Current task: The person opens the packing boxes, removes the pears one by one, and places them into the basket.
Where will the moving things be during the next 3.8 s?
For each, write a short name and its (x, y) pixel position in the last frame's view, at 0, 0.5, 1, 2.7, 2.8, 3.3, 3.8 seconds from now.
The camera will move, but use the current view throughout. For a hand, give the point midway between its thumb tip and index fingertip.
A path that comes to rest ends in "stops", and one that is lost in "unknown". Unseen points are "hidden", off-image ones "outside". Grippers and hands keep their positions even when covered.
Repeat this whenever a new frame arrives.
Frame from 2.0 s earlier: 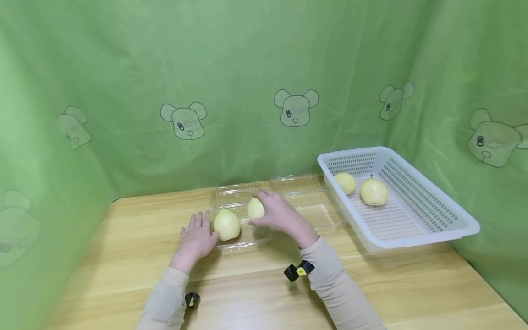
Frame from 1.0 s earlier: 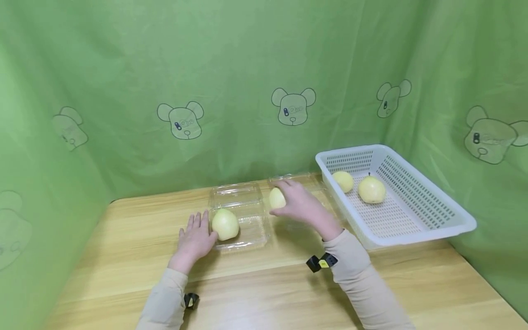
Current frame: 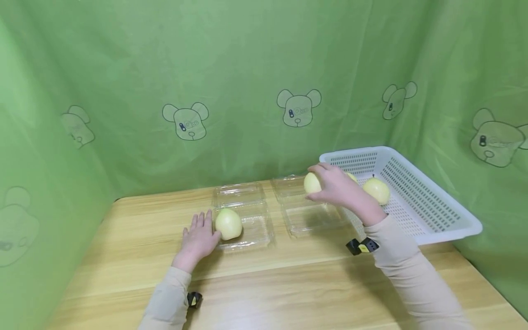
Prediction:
yellow pear: (314, 183) (337, 174) (354, 170) (363, 188) (363, 188) (360, 193) (360, 197)
right hand: (321, 183) (341, 172) (358, 168) (365, 187) (365, 186) (361, 190) (361, 195)

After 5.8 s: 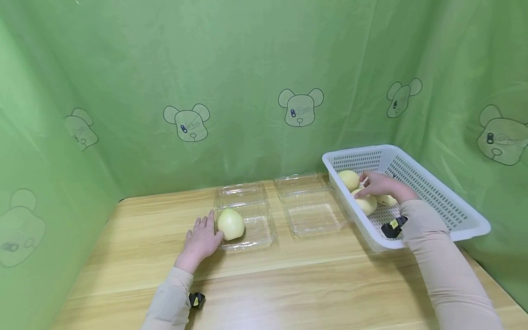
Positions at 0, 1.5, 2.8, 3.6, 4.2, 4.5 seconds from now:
right hand: (369, 188) (382, 154) (351, 156) (307, 173) (279, 185) (268, 192)

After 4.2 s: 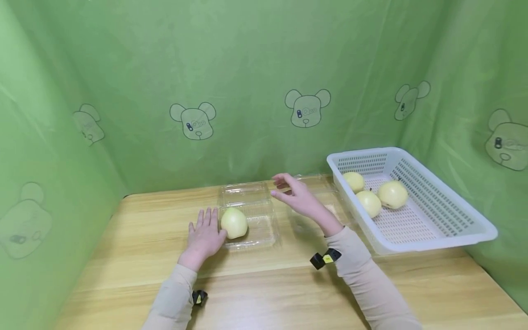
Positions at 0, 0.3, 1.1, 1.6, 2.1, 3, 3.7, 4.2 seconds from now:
yellow pear: (234, 223) (234, 223) (234, 223) (234, 224) (234, 224) (237, 226) (242, 222) (249, 212)
right hand: (285, 185) (273, 192) (249, 208) (241, 216) (241, 219) (245, 225) (249, 222) (256, 212)

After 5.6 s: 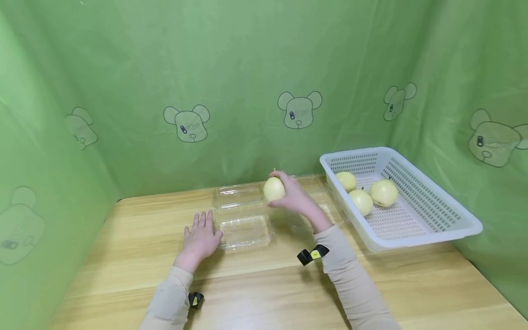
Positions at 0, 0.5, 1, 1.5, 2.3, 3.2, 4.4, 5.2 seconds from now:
yellow pear: (276, 190) (290, 183) (308, 177) (321, 178) (340, 174) (365, 166) (379, 173) (379, 181)
right hand: (283, 189) (297, 183) (316, 177) (327, 177) (347, 172) (370, 164) (384, 170) (384, 179)

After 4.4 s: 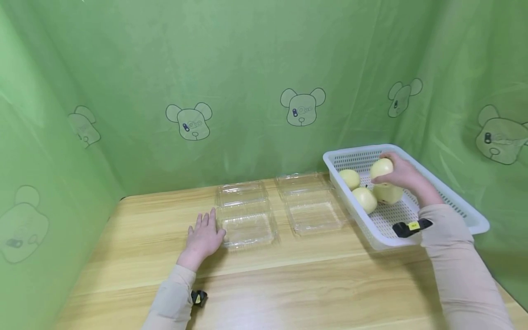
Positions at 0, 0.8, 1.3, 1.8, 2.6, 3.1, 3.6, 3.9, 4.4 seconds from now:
yellow pear: (383, 171) (383, 179) (383, 180) (385, 183) (388, 191) (391, 196) stops
right hand: (388, 168) (388, 177) (387, 177) (388, 181) (391, 186) (394, 192) (392, 195) stops

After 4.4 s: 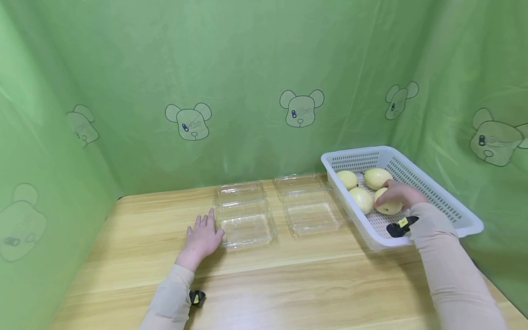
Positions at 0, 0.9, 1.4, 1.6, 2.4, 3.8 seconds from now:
right hand: (389, 197) (392, 189) (396, 186) (397, 186) (400, 180) (405, 160)

